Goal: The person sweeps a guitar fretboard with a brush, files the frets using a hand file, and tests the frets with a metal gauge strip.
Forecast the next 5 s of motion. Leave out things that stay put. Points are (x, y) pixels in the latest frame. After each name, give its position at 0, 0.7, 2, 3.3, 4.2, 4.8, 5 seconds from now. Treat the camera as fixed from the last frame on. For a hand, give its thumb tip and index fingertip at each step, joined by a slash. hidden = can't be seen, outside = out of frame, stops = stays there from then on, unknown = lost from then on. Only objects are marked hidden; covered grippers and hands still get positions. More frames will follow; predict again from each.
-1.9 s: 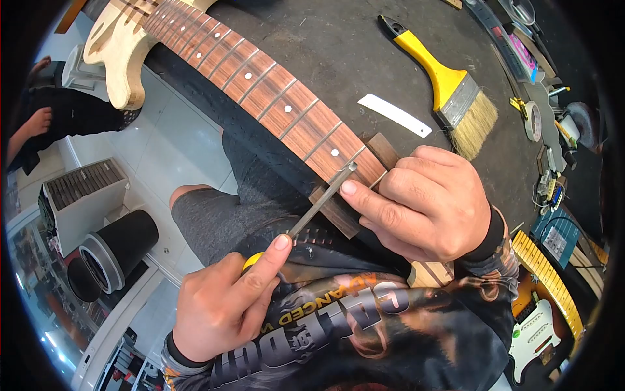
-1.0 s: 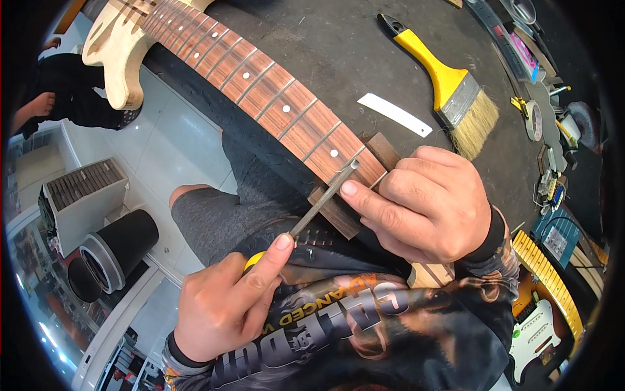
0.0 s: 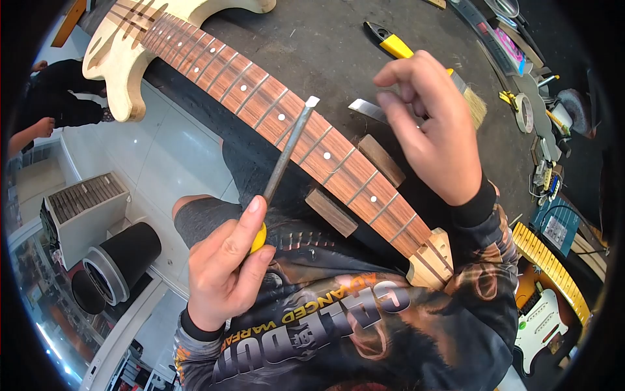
hand file with yellow and black handle: (270, 190) (255, 200) (280, 247) (288, 245) (284, 249) (290, 241) (289, 242)
left hand: (262, 250)/(254, 195) (261, 253)/(246, 205) (264, 291)/(271, 251) (269, 292)/(277, 249) (269, 293)/(278, 252) (272, 291)/(282, 245) (271, 292)/(281, 246)
right hand: (362, 129)/(373, 92) (368, 181)/(363, 170) (370, 212)/(333, 193) (377, 211)/(338, 187) (374, 212)/(336, 190) (380, 209)/(344, 181) (379, 207)/(343, 179)

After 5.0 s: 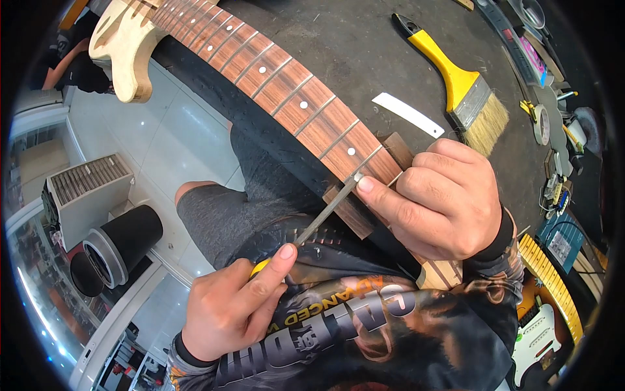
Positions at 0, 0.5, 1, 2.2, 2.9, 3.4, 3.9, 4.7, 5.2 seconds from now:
hand file with yellow and black handle: (300, 239) (302, 237) (304, 232) (237, 55) (434, 42) (412, 27) (396, 41) stops
thin flat metal strip: (409, 113) (409, 113) (409, 113) (409, 113) (413, 118) (407, 117) (420, 79) (335, 34) (221, 68)
left hand: (277, 290)/(293, 246) (272, 292)/(289, 244) (276, 285)/(293, 237) (222, 139)/(220, 19) (403, 41)/(423, 25) (372, 30)/(401, 13) (202, 111)/(206, 75) (286, 55)/(286, 40) (206, 92)/(202, 89)
right hand: (399, 211)/(367, 179) (388, 199)/(366, 177) (401, 200)/(372, 176) (429, 125)/(437, 109) (436, 129)/(439, 118) (425, 126)/(429, 119) (442, 94)/(444, 86) (323, 48)/(324, 28) outside

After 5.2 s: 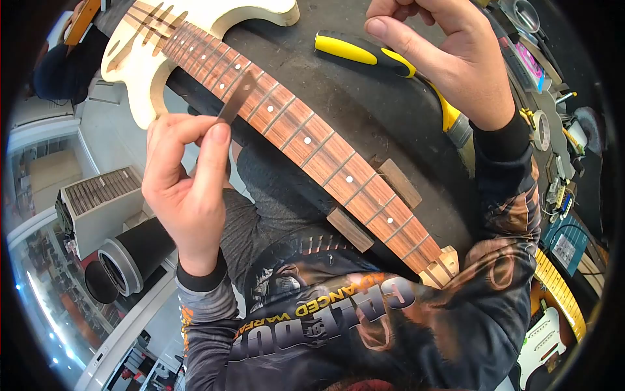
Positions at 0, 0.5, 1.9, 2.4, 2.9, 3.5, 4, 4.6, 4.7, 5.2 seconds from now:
thin flat metal strip: (233, 104) (282, 123) (337, 148) (340, 147) (333, 150) (328, 152) (324, 146) (330, 148) (334, 154) (328, 159)
left hand: (223, 129)/(219, 127) (259, 145)/(254, 142) (315, 170)/(312, 149) (311, 164)/(313, 151) (307, 167)/(309, 153) (304, 169)/(305, 158) (301, 165)/(302, 154) (306, 168)/(304, 155) (307, 171)/(308, 158) (305, 174)/(305, 163)
right hand: (375, 31)/(382, 23) (387, 75)/(367, 66) (352, 140)/(346, 118) (355, 138)/(350, 119) (351, 142)/(344, 120) (349, 146)/(339, 123) (347, 138)/(338, 120) (346, 137)/(342, 122) (350, 142)/(346, 127) (353, 147)/(344, 131)

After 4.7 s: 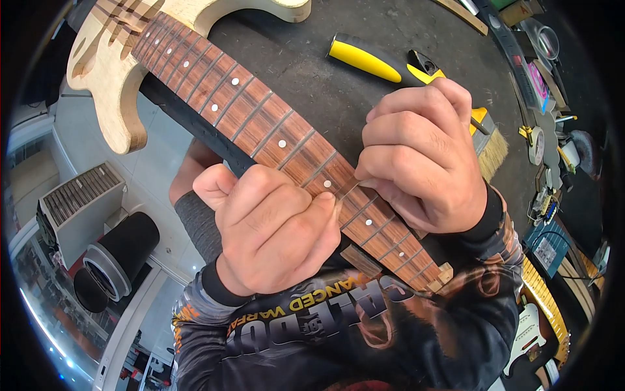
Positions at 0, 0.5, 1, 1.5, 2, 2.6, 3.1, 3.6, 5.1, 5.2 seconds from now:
thin flat metal strip: (349, 192) (342, 196) (338, 200) (334, 204) (332, 205) (324, 199) (329, 197) (321, 197) (323, 209) (324, 214)
left hand: (316, 205)/(323, 202) (314, 208)/(320, 207) (316, 215)/(315, 207) (313, 217)/(310, 209) (308, 218)/(306, 213) (300, 211)/(304, 214) (299, 210)/(304, 209) (298, 209)/(299, 209) (304, 225)/(297, 218) (303, 223)/(299, 219)
right hand: (366, 178)/(368, 169) (369, 184)/(366, 173) (364, 185)/(359, 176) (359, 186)/(354, 179) (357, 188)/(351, 181) (349, 184)/(346, 179) (354, 182)/(350, 168) (348, 183)/(342, 175) (346, 194)/(335, 186) (345, 198)/(333, 187)

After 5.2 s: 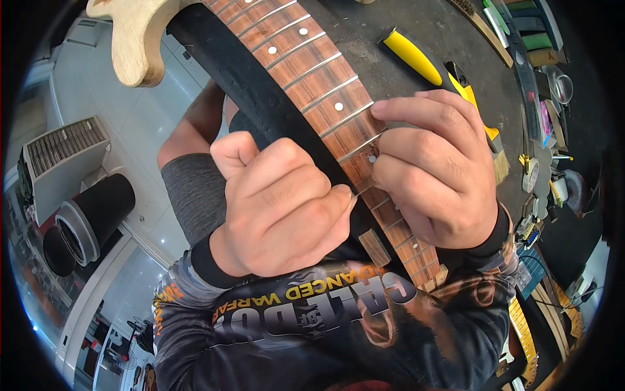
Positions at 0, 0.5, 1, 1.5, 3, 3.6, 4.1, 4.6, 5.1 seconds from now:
thin flat metal strip: (364, 191) (357, 187) (354, 186) (355, 177) (363, 161) (345, 165) (344, 161) (358, 177) (346, 160)
left hand: (332, 199)/(340, 191) (326, 196)/(334, 192) (322, 195)/(331, 190) (326, 194)/(327, 186) (321, 180)/(330, 176) (315, 175)/(324, 175) (309, 169)/(315, 172) (324, 187)/(333, 185) (313, 171)/(322, 171)
right hand: (385, 178)/(385, 163) (379, 183)/(380, 165) (378, 178)/(378, 164) (380, 173)/(379, 154) (389, 158)/(392, 131) (368, 161)/(374, 148) (379, 142)/(380, 123) (383, 167)/(388, 147) (372, 153)/(378, 140)

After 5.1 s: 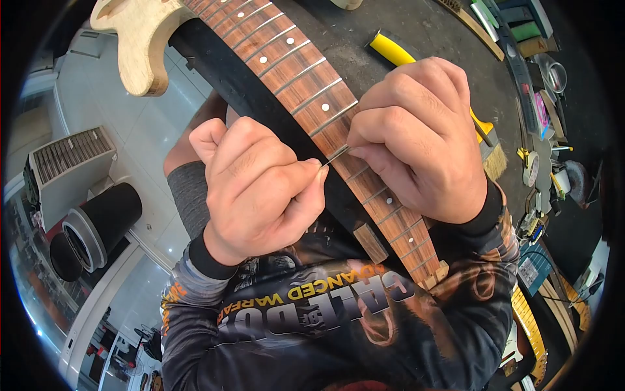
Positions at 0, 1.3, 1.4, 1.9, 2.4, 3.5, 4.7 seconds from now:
thin flat metal strip: (336, 156) (332, 162) (334, 168) (337, 179) (347, 178) (352, 163) (361, 148)
left hand: (307, 169)/(312, 167) (305, 176)/(310, 172) (306, 180)/(311, 177) (312, 188)/(311, 181) (316, 187)/(318, 182) (323, 181)/(328, 169) (329, 166)/(340, 163)
right hand: (361, 149)/(363, 136) (357, 156)/(357, 140) (359, 160)/(359, 145) (364, 168)/(359, 153) (371, 165)/(368, 153) (378, 153)/(372, 139) (385, 144)/(386, 130)

